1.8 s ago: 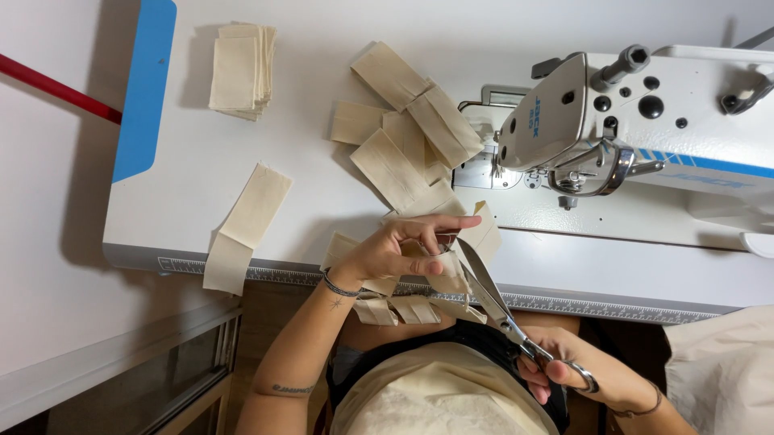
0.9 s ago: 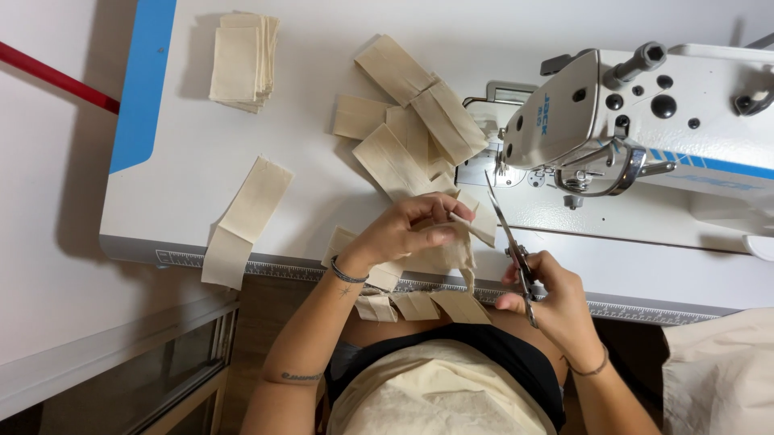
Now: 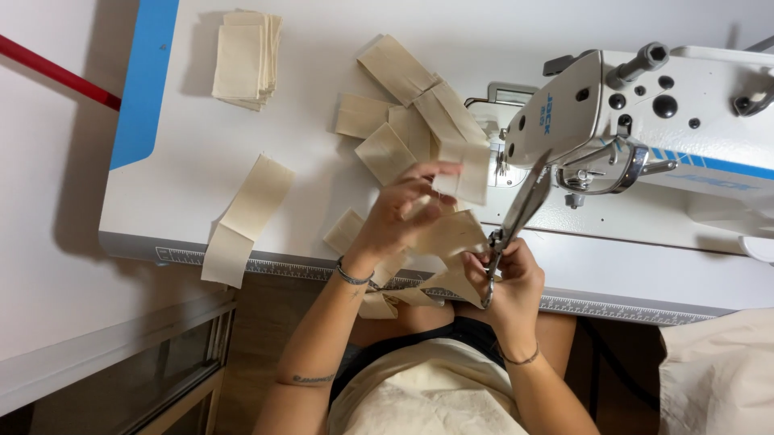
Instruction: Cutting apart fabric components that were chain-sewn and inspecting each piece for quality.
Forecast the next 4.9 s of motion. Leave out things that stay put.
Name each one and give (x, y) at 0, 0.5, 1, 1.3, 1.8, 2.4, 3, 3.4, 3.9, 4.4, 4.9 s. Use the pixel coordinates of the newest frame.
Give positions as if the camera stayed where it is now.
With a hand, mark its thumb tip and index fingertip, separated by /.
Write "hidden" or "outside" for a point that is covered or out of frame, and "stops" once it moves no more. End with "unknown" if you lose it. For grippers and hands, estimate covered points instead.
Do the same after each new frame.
large metal tailor's scissors: (503, 236) (506, 250) (529, 248) (515, 322) (494, 294) (499, 266) (514, 274) (510, 326) (506, 318) (489, 315) (477, 282)
stitched beige fabric piece: (463, 170) (435, 138) stops
stitched beige fabric piece: (455, 234) (461, 255) (446, 257) (445, 252) (457, 253) (442, 204) (441, 167) stops
stitched beige fabric piece: hidden hidden hidden hidden hidden hidden (478, 223) (479, 224) (465, 232) (465, 237) (457, 256)
left hand: (447, 214)/(448, 210) (480, 251)/(463, 231) (453, 231)/(445, 240) (440, 228)/(432, 239) (443, 238)/(429, 245) (412, 188)/(418, 198) (485, 221)/(480, 212) (489, 208)/(472, 211) (470, 217)/(460, 217) (466, 218)/(455, 220) (455, 221)/(444, 215)
right hand: (459, 259)/(487, 261) (478, 280)/(500, 276) (509, 296)/(521, 292) (532, 372)/(527, 375) (498, 341)/(502, 347) (485, 307)/(502, 316) (506, 320)/(513, 324) (558, 366)/(522, 379) (555, 355)/(519, 373) (536, 346)/(504, 369) (498, 314)/(480, 334)

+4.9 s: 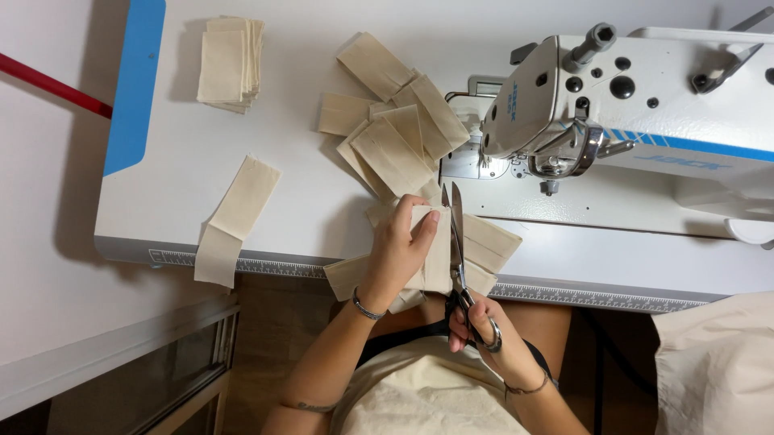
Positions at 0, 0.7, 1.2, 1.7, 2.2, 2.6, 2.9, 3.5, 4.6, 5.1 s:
large metal tailor's scissors: (460, 275) (459, 264) (490, 269) (475, 330) (457, 301) (446, 273) (444, 268) (446, 270) (472, 268) (501, 302)
stitched beige fabric piece: (432, 248) (422, 225) (376, 169) (376, 169) (376, 169) (376, 169) (376, 169) (376, 169) hidden hidden
stitched beige fabric piece: (490, 243) (490, 243) (474, 236) (457, 187) (427, 187) (402, 202) (397, 189) (396, 188) (397, 158) (397, 158)
stitched beige fabric piece: hidden hidden hidden (475, 252) (475, 252) (475, 252) (475, 252) (475, 252) (475, 252) (473, 226)
left hand: (435, 215)/(425, 210) (415, 196)/(405, 187) (454, 248)/(456, 214) (443, 194)/(436, 194) (418, 205)/(412, 205) (413, 225)/(407, 230) (404, 216)/(397, 217) (403, 214)/(395, 216) (448, 266)/(421, 228) (447, 226)/(440, 227)
right hand: (479, 306)/(465, 327) (469, 301)/(467, 317) (498, 313)/(487, 317) (517, 367)/(486, 380) (501, 335)/(471, 357) (465, 316)/(451, 328) (463, 312)/(454, 320) (461, 314)/(456, 318) (492, 316)/(473, 315) (522, 350)/(498, 344)

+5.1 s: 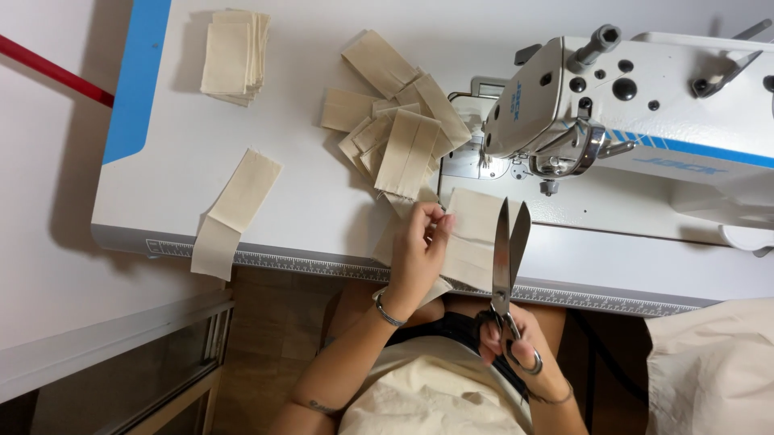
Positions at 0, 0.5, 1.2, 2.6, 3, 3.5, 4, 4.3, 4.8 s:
large metal tailor's scissors: (502, 297) (468, 314) (501, 318) (482, 265) (483, 267) (520, 316) (524, 311) (513, 300) (507, 288)
stitched beige fabric piece: (478, 217) (464, 173) (472, 179) (434, 132) (419, 116) stops
stitched beige fabric piece: (472, 263) (493, 220) (495, 248) (467, 242) (467, 242) (482, 219) (479, 217) (485, 235) (489, 224)
stitched beige fabric piece: hidden hidden (434, 280) (410, 243) (417, 230) (441, 267) (425, 267) (429, 267) (440, 262)
stitched beige fabric piece: hidden hidden hidden (428, 282) (428, 282) (469, 289) (470, 289) (459, 291) (469, 287)
left hand: (450, 220)/(442, 221) (444, 210)/(451, 189) (453, 232)/(469, 208) (427, 185)/(426, 156) (454, 262)/(416, 245) (457, 231)/(448, 235) (455, 219)/(451, 228) (456, 216)/(463, 230) (453, 254)/(462, 212)
right hand: (522, 344)/(497, 339) (504, 348)/(478, 366) (563, 340)/(521, 374) (515, 286)/(494, 313) (514, 288)/(493, 315) (541, 361)/(534, 357) (538, 359)/(552, 349) (526, 346)/(546, 342) (520, 332)/(539, 330)

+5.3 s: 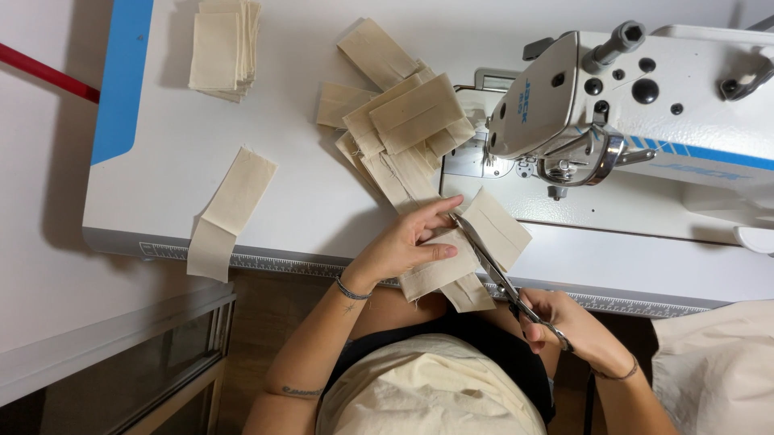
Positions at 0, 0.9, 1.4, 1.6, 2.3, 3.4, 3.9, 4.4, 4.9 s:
large metal tailor's scissors: (505, 288) (506, 269) (528, 266) (529, 305) (440, 287) (439, 273) (456, 265) (551, 301) (640, 251)
stitched beige fabric piece: (438, 266) (398, 163) (394, 175) (394, 184) (384, 229) (402, 253) (387, 237) (362, 196) (362, 196)
stitched beige fabric piece: (468, 294) (458, 190) (455, 214) (455, 214) (453, 198) (466, 206) (466, 206) (465, 222) (466, 296)
stitched beige fabric piece: hidden (422, 213) (451, 183) (451, 183) (451, 183) (451, 183) (451, 183) (451, 183) (445, 216)
left hand: (455, 254)/(460, 199) (393, 134)/(372, 95) (412, 195)/(381, 153) (410, 197)/(385, 178) (394, 209)/(378, 206) (410, 227)/(401, 226) (388, 214)/(383, 201) (455, 238)/(463, 210) (451, 283)/(453, 282)
right hand: (513, 329)/(533, 327) (514, 301)/(534, 311) (537, 310)/(544, 328) (564, 352)/(532, 350) (479, 321)/(461, 339) (461, 321)/(452, 322) (457, 314)/(461, 313) (534, 349)/(545, 349) (617, 294)/(665, 287)

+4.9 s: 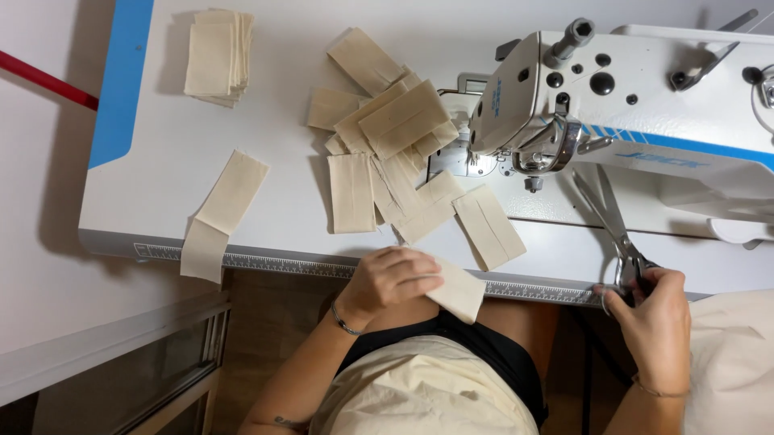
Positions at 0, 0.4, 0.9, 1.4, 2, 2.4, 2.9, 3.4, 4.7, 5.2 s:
large metal tailor's scissors: (622, 244) (610, 241) (534, 297) (511, 281) (516, 271) (617, 243) (616, 219) stops
stitched beige fabric piece: (452, 288) (441, 307) (441, 299) (445, 296) (449, 299) (449, 261) (497, 217) (484, 206) (480, 242) (473, 243)
stitched beige fabric piece: (428, 207) (422, 231) (439, 226) (439, 222) (439, 218) stops
left hand: (438, 277)/(440, 275) (428, 297)/(426, 305) (416, 281)/(418, 293) (427, 291)/(424, 294) (432, 296)/(426, 295) (432, 269)/(418, 270) (472, 238)/(484, 227) (489, 232)/(475, 213) (464, 201)/(465, 209) (455, 201)/(466, 191)
right hand: (602, 288)/(648, 280) (595, 283)/(633, 274) (563, 327)/(576, 319) (532, 307)/(555, 294) (542, 312)/(561, 283) (616, 291)/(655, 277) (528, 242)/(539, 231) (484, 231)/(483, 219) (492, 227)/(477, 214) (504, 223)/(487, 234)

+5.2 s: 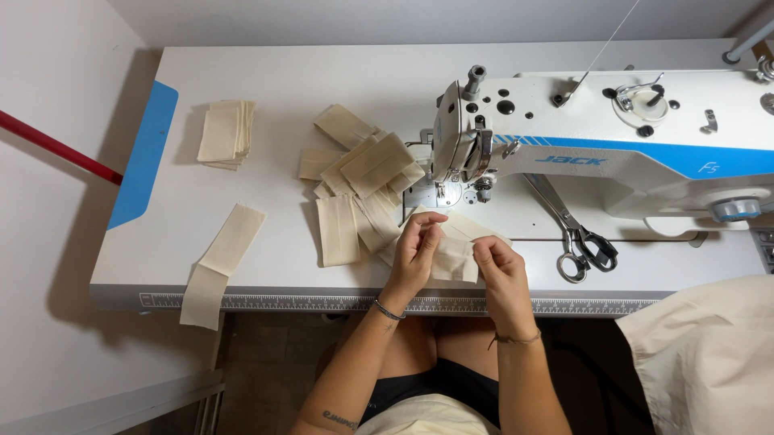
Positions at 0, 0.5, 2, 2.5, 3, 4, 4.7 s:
stitched beige fabric piece: (453, 259) (471, 247) (474, 252) (480, 253) (476, 257) (449, 256) (461, 255)
left hand: (434, 225)/(443, 217) (453, 245)/(444, 218) (460, 256)/(442, 252) (480, 272)/(450, 272) (467, 259)/(460, 247) (450, 233)/(435, 234) (427, 235)/(414, 222)
right hand: (480, 242)/(467, 255) (516, 240)/(493, 244) (499, 243)/(519, 208) (508, 237)/(521, 217) (505, 232)/(518, 211) (473, 274)/(477, 272) (492, 254)/(510, 230)

